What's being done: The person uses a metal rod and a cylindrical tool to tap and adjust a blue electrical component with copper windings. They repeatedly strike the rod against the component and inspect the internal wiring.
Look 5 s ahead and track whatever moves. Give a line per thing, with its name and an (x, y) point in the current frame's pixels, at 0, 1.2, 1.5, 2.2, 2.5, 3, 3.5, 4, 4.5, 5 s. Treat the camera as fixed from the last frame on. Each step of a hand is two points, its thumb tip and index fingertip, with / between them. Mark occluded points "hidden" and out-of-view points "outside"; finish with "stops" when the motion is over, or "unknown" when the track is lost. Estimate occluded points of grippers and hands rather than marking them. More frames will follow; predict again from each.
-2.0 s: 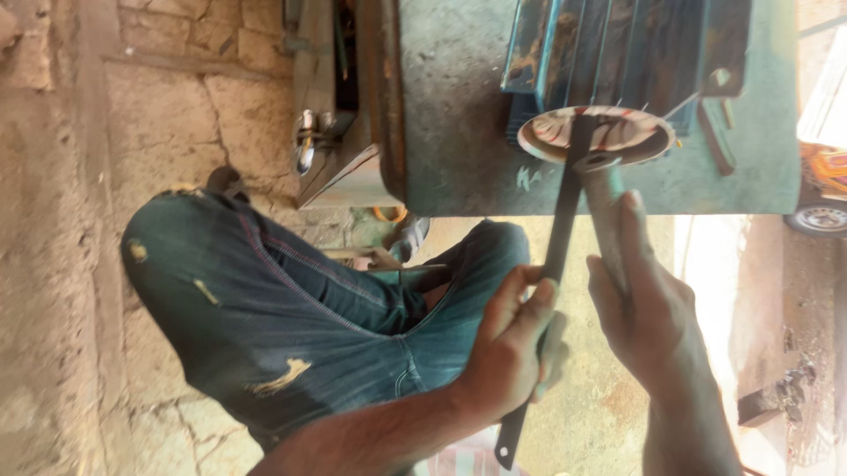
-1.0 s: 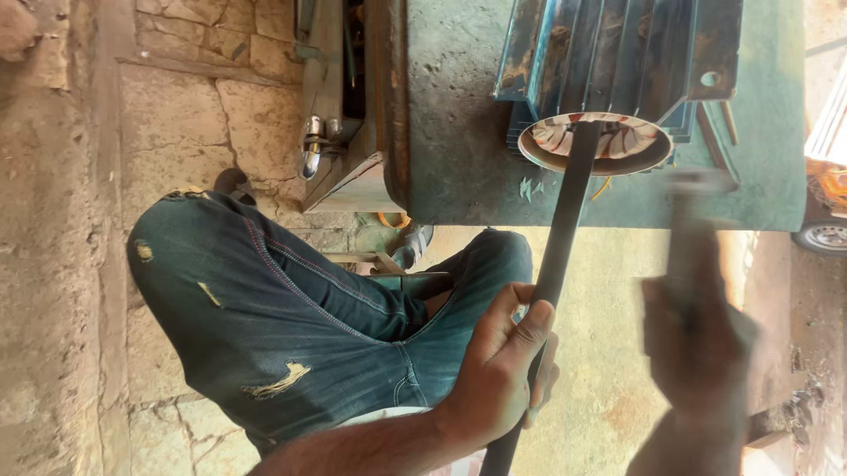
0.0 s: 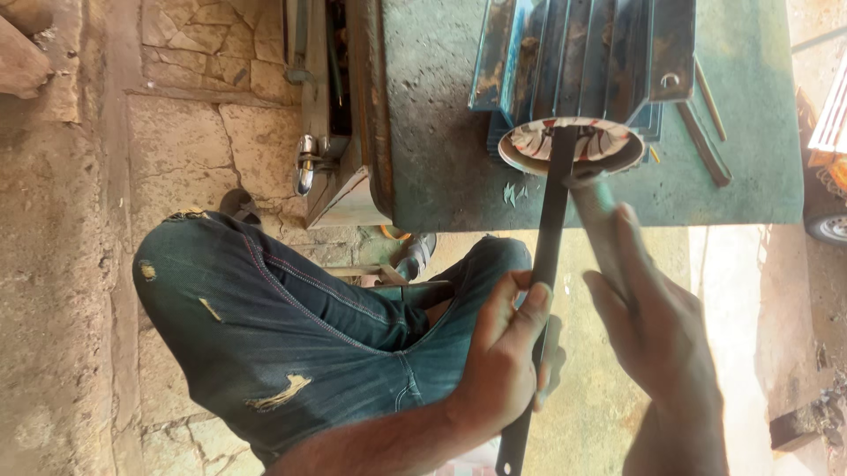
blue finned motor housing with windings: (580, 79) (580, 79) (580, 79) (580, 79) (580, 79) (580, 79) (567, 60) (574, 49) (560, 48) (583, 59)
long flat metal strip: (543, 280) (551, 281) (544, 292) (553, 291) (549, 290) (527, 285) (525, 277) (476, 266) (402, 239) outside
thick metal cylinder tool: (606, 249) (606, 241) (603, 261) (650, 267) (668, 264) (757, 122) (637, 114) (635, 135) (623, 139) (705, 131)
left hand: (541, 291)/(556, 298) (549, 285)/(571, 293) (540, 317)/(558, 320) (547, 310)/(565, 320) (547, 304)/(562, 314) (526, 310)/(543, 313) (522, 322)/(530, 323) (503, 356)/(480, 340) (450, 340)/(421, 318) (466, 43)/(419, 47)
right hand: (600, 280)/(638, 219) (607, 274)/(635, 206) (590, 293)/(624, 227) (626, 296)/(680, 234) (638, 289)/(699, 229) (699, 142)/(776, 101) (602, 119)/(641, 76) (611, 146)/(649, 94) (592, 163)/(641, 106) (652, 136)/(719, 104)

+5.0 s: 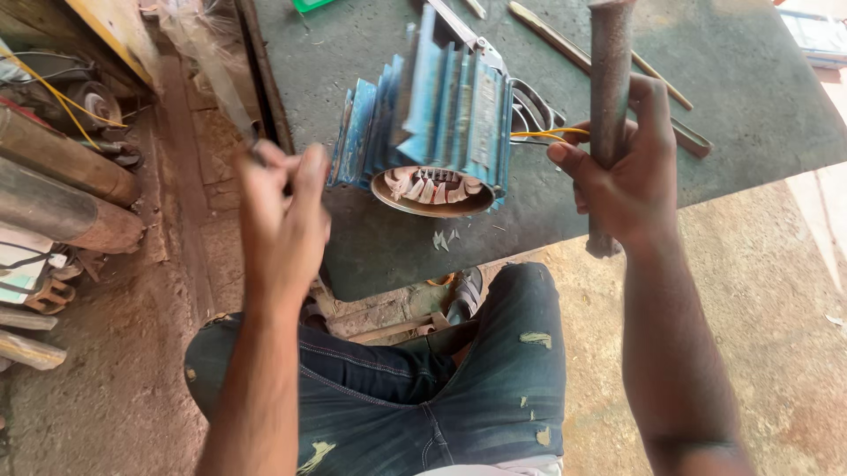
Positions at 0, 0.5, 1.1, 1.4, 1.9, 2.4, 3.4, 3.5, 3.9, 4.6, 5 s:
blue finned motor housing with windings: (426, 122) (425, 123) (400, 131) (384, 127) (386, 128) (414, 133) (421, 125) (424, 129) (413, 131) (405, 137) (388, 139)
long flat metal strip: (245, 130) (262, 90) (274, 95) (270, 93) (272, 95) (320, 74) (278, 99) (292, 116) (279, 146) (282, 131) (263, 133)
thick metal cylinder tool: (607, 126) (600, 131) (594, 143) (547, 158) (527, 150) (534, 180) (607, 201) (604, 210) (598, 213) (585, 90) (618, 123)
left hand: (314, 153)/(288, 166) (355, 123)/(313, 115) (319, 112)/(283, 105) (299, 123)/(275, 123) (311, 120)/(279, 122) (362, 94)/(320, 45) (334, 105)/(303, 111) (345, 117)/(312, 120) (329, 130)/(294, 142) (348, 134)/(298, 129) (330, 137)/(281, 128)
right hand: (557, 147)/(611, 97) (552, 150)/(604, 103) (543, 142)/(587, 101) (559, 130)/(520, 137) (516, 140)/(498, 120) (508, 196)/(496, 159) (585, 201)/(585, 174) (583, 210)/(583, 183) (578, 212)/(581, 182) (580, 109)/(596, 80) (473, 209)/(475, 139)

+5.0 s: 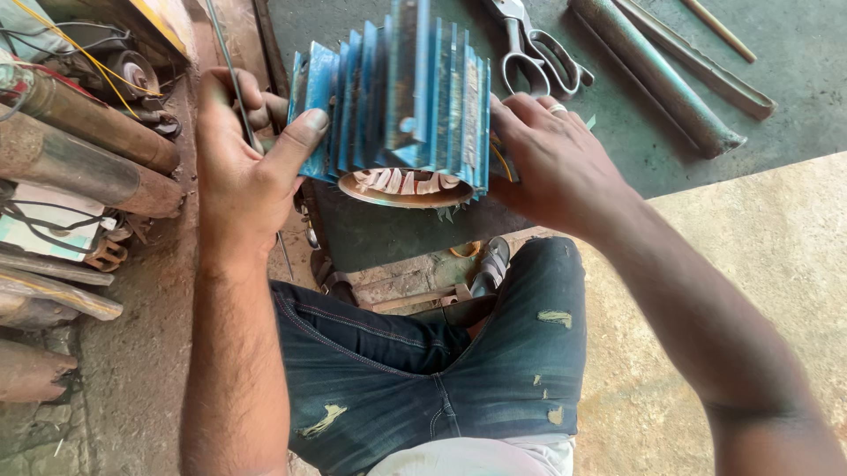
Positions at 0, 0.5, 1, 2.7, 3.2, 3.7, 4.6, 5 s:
blue finned motor housing with windings: (393, 110) (385, 112) (392, 114) (498, 84) (439, 92) (423, 104) (365, 82) (410, 89)
long flat metal strip: (244, 112) (234, 120) (247, 125) (349, 22) (298, 88) (287, 108) (520, 140) (644, 43)
left hand: (316, 112)/(264, 105) (303, 117)/(255, 106) (307, 127)/(257, 119) (433, 31)/(383, 22) (341, 53)/(302, 76) (308, 72)/(293, 97) (477, 266)/(444, 213) (493, 103)/outside
right hand: (488, 185)/(489, 105) (488, 164)/(490, 127) (494, 133)/(503, 119) unknown

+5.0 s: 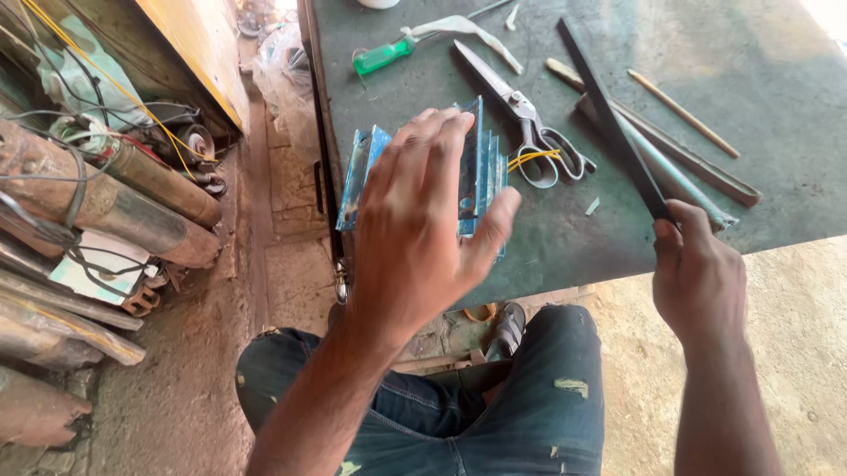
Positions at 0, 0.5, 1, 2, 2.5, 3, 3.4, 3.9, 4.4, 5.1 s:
blue finned motor housing with windings: (443, 178) (438, 184) (468, 205) (510, 207) (531, 211) (534, 199) (540, 203) (539, 204) (538, 201) (545, 204)
long flat metal strip: (625, 145) (587, 129) (561, 107) stops
left hand: (507, 193)/(461, 118) (486, 169)/(465, 111) (451, 172)/(444, 137) (438, 163)/(448, 142) (462, 178)/(476, 154) (482, 163)/(486, 138) (489, 167)/(490, 140) (493, 170)/(494, 144) stops
right hand: (660, 221)/(666, 209) (631, 199)/(644, 180) (591, 217)/(617, 203) (548, 288)/(573, 264) (582, 295)/(600, 281) (619, 286)/(622, 273) (631, 295)/(617, 276) (600, 291)/(601, 276) (628, 285)/(598, 282) (629, 288)/(606, 284)

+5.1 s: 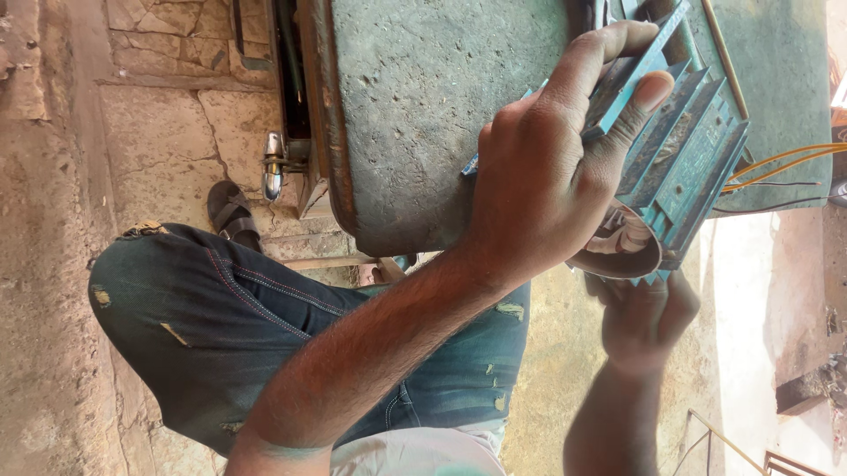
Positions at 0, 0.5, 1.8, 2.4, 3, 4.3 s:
left hand: (649, 94)/(633, 52) (658, 95)/(634, 55) (658, 92)/(637, 56) (664, 88)/(648, 51) (665, 92)/(656, 53) (666, 99)/(656, 60)
right hand: (652, 260)/(618, 248) (646, 269)/(640, 231) (645, 261)/(614, 269) (638, 257)/(615, 270) (623, 252)/(615, 262) (623, 263)/(643, 250)

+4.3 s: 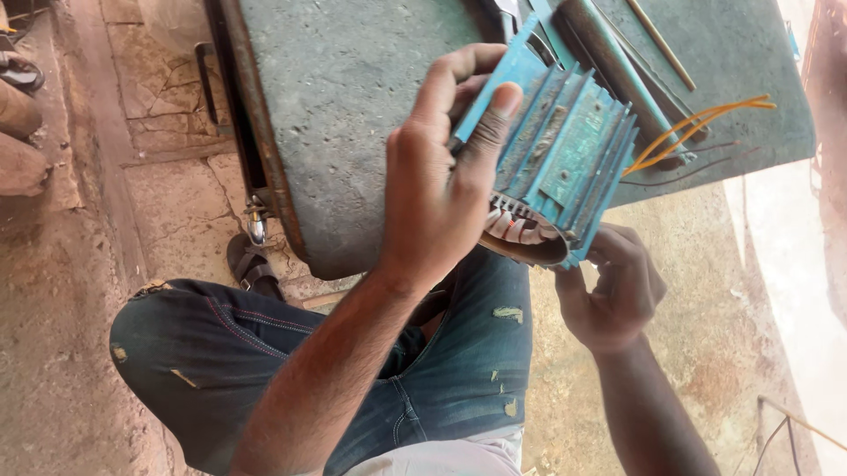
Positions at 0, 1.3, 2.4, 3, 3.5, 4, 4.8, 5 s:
left hand: (507, 97)/(506, 62) (510, 102)/(494, 66) (506, 94)/(499, 65) (541, 102)/(525, 76) (548, 102)/(532, 76) (537, 99)/(521, 73) stops
right hand: (565, 248)/(581, 232) (579, 242)/(583, 235) (570, 243)/(577, 229) (604, 196)/(608, 194) (610, 203)/(591, 197) (616, 196)/(584, 195) (620, 192)/(583, 200) (621, 191)/(585, 212)

